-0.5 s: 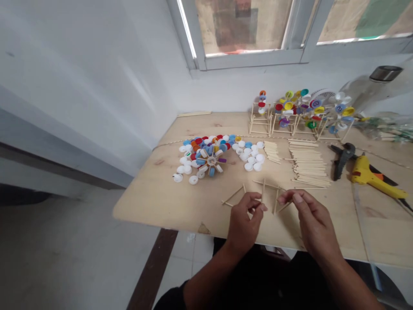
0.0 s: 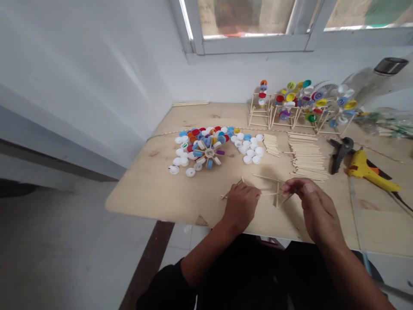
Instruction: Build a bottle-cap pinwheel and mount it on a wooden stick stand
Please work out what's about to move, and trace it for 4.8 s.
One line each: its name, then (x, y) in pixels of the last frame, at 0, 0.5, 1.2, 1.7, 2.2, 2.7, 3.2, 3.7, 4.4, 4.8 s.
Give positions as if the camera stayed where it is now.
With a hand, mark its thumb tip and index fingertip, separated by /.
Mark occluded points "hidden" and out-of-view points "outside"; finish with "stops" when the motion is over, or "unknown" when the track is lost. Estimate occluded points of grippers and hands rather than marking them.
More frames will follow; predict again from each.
single wooden stick: (266, 194) (266, 195) (266, 199) (265, 203) (265, 205) (265, 207) (270, 208) hidden hidden hidden
wooden stick triangle frame with legs: (280, 190) (277, 191) (277, 196) (273, 198) (271, 199) (269, 200) (268, 198) (274, 196) (278, 194) (277, 195)
left hand: (258, 196)/(260, 198) (259, 195)/(259, 198) (261, 199)/(262, 202) (260, 204)/(261, 207) (260, 207)/(261, 211) (258, 207)/(259, 212) (268, 209)/(271, 208) stops
right hand: (303, 186)/(288, 184) (299, 184)/(283, 183) (288, 184)/(275, 186) (284, 186)/(274, 189) (283, 187)/(273, 191) (280, 193)/(271, 196) (286, 198)/(271, 195) (292, 218)/(277, 192) (279, 203)/(282, 184) (278, 199)/(279, 188)

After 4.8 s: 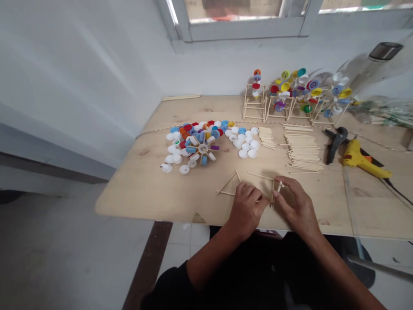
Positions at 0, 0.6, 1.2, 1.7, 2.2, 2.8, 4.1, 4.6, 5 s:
left hand: (267, 202)/(268, 203) (269, 201)/(270, 201) (270, 201)/(270, 201) (270, 202)/(274, 200) (272, 204)/(274, 203) (256, 187)/(259, 178) (266, 190)/(272, 181) (249, 185)/(255, 171) (231, 191)/(239, 178)

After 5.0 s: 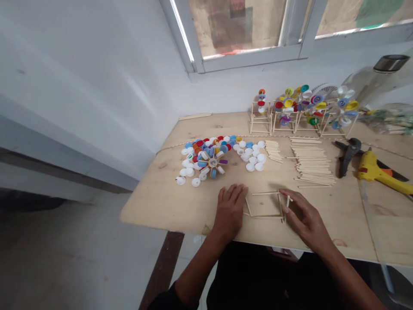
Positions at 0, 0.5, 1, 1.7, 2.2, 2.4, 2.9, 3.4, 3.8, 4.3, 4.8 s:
wooden stick triangle: (247, 205) (247, 205) (247, 205) (247, 205) (247, 205) (247, 205) (247, 205) (247, 205) (247, 205) (237, 203) (238, 204)
left hand: (239, 204)/(247, 191) (258, 211)/(263, 207) (254, 205)/(259, 200) (279, 212)/(275, 192) (278, 213)/(276, 193) (279, 212)/(276, 193) (279, 212)/(276, 194) (266, 211)/(271, 197) (221, 209)/(222, 198) (220, 210)/(221, 200) (220, 209)/(220, 208)
right hand: (284, 209)/(280, 192) (285, 209)/(280, 192) (284, 208)/(280, 191) (284, 209)/(280, 192) (283, 209)/(279, 191) (284, 209)/(279, 192) (283, 210)/(279, 192) (284, 210)/(280, 193) (285, 210)/(281, 192) (283, 210)/(282, 191) (297, 207)/(293, 190)

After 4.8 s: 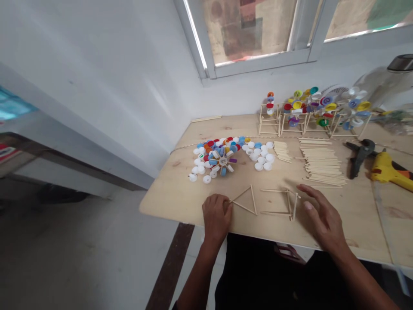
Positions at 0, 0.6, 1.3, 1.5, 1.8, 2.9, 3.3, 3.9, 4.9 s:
single wooden stick: (277, 213) (277, 213) (277, 213) (277, 213) (277, 213) (277, 217) (276, 209) (270, 189) (270, 189)
wooden stick triangle frame with legs: (291, 203) (291, 203) (291, 203) (291, 203) (291, 203) (291, 208) (289, 201) (283, 181) (282, 179)
wooden stick triangle: (246, 201) (244, 202) (245, 199) (243, 197) (248, 197) (249, 201) (249, 201) (246, 198) (277, 227)
left hand: (229, 205)/(229, 204) (230, 200)/(228, 200) (231, 197)/(227, 197) (230, 194)/(226, 195) (234, 192)/(230, 193) (235, 193)/(232, 193) (234, 193)/(231, 193) (232, 193)/(229, 194) (263, 224)/(260, 216)
right hand: (305, 204)/(301, 188) (309, 200)/(304, 189) (306, 199)/(302, 189) (307, 199)/(302, 188) (309, 198)/(304, 189) (295, 212)/(292, 210) (292, 202)/(293, 212) (285, 182)/(286, 190) (287, 221)/(285, 231)

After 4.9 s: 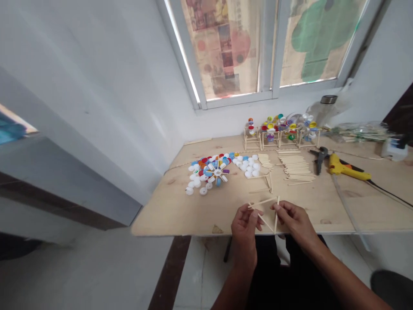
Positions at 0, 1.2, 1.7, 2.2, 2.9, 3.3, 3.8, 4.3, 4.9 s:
wooden stick triangle: (267, 213) (261, 203) stops
yellow hot glue gun: (345, 168) (339, 165) (336, 164) (342, 149) (297, 201) (294, 200) stops
left hand: (256, 210)/(253, 208) (260, 201)/(257, 203) (259, 200)/(256, 201) (258, 200)/(253, 196) (259, 199)/(260, 196) stops
right hand: (273, 205)/(275, 217) (336, 166)/(344, 164) (332, 160)/(345, 168) (348, 160)/(343, 163) (294, 209)/(299, 214) (290, 207)/(291, 210) stops

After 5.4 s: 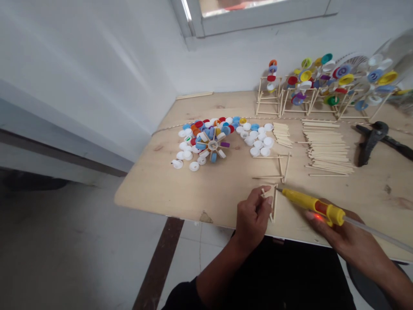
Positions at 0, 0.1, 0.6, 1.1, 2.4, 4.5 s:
yellow hot glue gun: (317, 205) (316, 205) (317, 207) (317, 206) (321, 236) (319, 238)
right hand: (307, 214)/(308, 217) (307, 214)/(309, 217) (309, 214)/(310, 215) (309, 212)/(310, 214) (318, 245)/(318, 250) (316, 247)/(318, 249)

